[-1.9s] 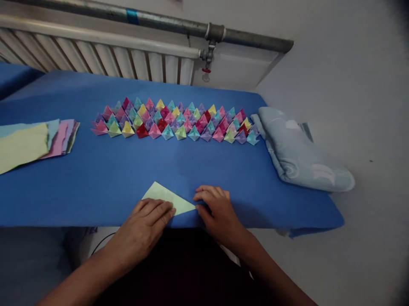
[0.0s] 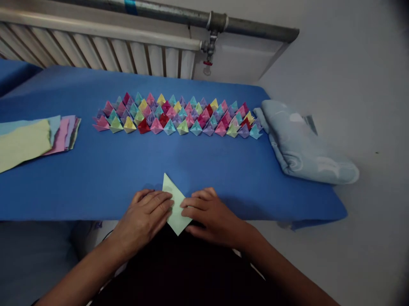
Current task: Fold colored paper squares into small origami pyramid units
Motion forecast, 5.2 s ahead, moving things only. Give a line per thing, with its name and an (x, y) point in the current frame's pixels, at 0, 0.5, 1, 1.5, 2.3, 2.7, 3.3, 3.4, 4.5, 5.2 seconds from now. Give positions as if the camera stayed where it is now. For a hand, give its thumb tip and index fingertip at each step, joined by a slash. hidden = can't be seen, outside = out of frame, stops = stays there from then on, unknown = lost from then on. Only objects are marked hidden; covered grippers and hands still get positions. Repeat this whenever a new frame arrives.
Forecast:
light green folded paper: (175, 207) (175, 202) (174, 197) (174, 197) (175, 198) (174, 198) (173, 198) (173, 198) (163, 220) (151, 246)
left hand: (166, 210)/(175, 204) (166, 216)/(172, 212) (169, 208)/(167, 209) (171, 204)/(165, 207) (169, 204)/(164, 210) (165, 206)/(161, 203) (147, 218)/(171, 209) (145, 218)/(166, 209) (154, 230)/(152, 233) (132, 253)/(133, 255)
right hand: (188, 226)/(182, 219) (196, 213)/(192, 213) (196, 209)/(197, 213) (195, 208)/(199, 212) (196, 207)/(198, 212) (197, 208)/(197, 209) (196, 211)/(189, 206) (191, 219)/(188, 206) (182, 233)/(174, 231) (166, 260)/(155, 260)

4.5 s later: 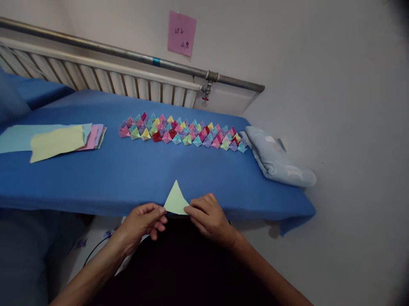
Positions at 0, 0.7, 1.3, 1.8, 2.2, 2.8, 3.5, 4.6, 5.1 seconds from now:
light green folded paper: (176, 201) (172, 210) (179, 215) (182, 193) (180, 193) (183, 192) (182, 193) (173, 197) (170, 200)
left hand: (169, 206)/(164, 214) (160, 211)/(157, 218) (165, 211)/(163, 218) (183, 201)/(176, 186) (178, 189)/(177, 183) (177, 190)/(177, 180) (168, 184)/(176, 176) (174, 187)/(170, 185) (163, 178)/(161, 187)
right hand: (191, 211)/(184, 210) (192, 198)/(186, 197) (180, 212)/(177, 211) (189, 190)/(179, 191) (188, 188)/(176, 171) (190, 184)/(180, 180) (190, 185)/(182, 179) (175, 197)/(175, 199) (176, 202)/(176, 208)

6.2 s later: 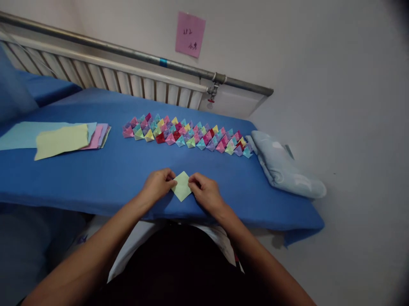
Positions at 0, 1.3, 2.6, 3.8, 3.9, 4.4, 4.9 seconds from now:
left hand: (175, 182)/(176, 181) (179, 185)/(183, 180) (179, 175)/(178, 178) (178, 178)/(188, 177) (178, 179)/(187, 178) (176, 179)/(183, 180) (178, 184)/(181, 180)
right hand: (191, 184)/(189, 186) (192, 187)/(191, 182) (196, 178)/(196, 181) (197, 181)/(202, 178) (200, 179)/(202, 176) (188, 188)/(183, 180) (187, 181)/(184, 182)

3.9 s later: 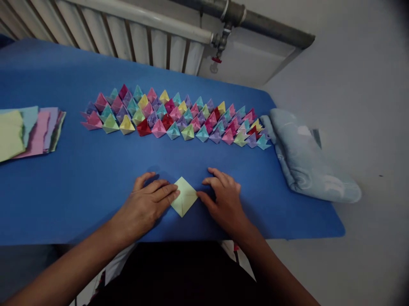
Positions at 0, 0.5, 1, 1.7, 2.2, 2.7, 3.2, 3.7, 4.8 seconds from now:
left hand: (169, 197)/(183, 192) (165, 197)/(177, 194) (170, 204)/(174, 196) (168, 196)/(173, 196) (170, 192)/(171, 193) (170, 190)/(167, 193) (169, 188)/(166, 192) (164, 194)/(179, 191) (175, 182)/(186, 180)
right hand: (200, 189)/(202, 184) (184, 208)/(177, 196) (183, 196)/(178, 196) (182, 197)/(178, 196) (181, 193)/(180, 194) (181, 190)/(183, 194) (182, 191)/(177, 189) (183, 188)/(177, 185) (192, 191)/(192, 169)

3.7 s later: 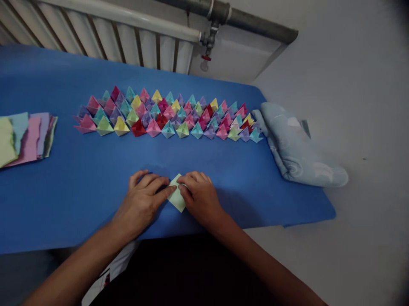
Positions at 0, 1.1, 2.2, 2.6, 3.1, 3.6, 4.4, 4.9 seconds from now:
light green folded paper: (178, 193) (180, 193) (182, 178) (186, 186) (185, 202) (186, 200) (185, 194) (185, 193)
left hand: (163, 191)/(177, 187) (173, 180)/(184, 177) (183, 190)/(174, 180) (176, 188)/(178, 190) (176, 204)/(181, 197) (175, 208)/(179, 202) (174, 196)/(169, 200) (176, 192)/(167, 200)
right hand: (181, 185)/(175, 183) (190, 187)/(189, 166) (185, 187)/(185, 177) (194, 188)/(191, 190) (194, 201)/(188, 198) (198, 203)/(194, 202) (196, 194)/(199, 199) (197, 194)/(200, 201)

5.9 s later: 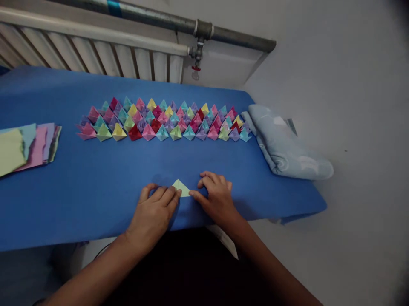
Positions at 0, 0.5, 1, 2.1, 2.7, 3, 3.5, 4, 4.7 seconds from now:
left hand: (170, 199)/(183, 192) (168, 201)/(179, 195) (160, 212)/(176, 199) (172, 201)/(180, 196) (176, 194)/(178, 192) (177, 193)/(180, 189) (178, 191)/(181, 187) stops
right hand: (193, 189)/(199, 188) (180, 206)/(172, 193) (180, 202)/(174, 188) (198, 185)/(191, 180) (204, 185)/(197, 182) (204, 185)/(196, 182) (193, 191)/(188, 181) (187, 188)/(183, 176) (188, 186)/(183, 174)

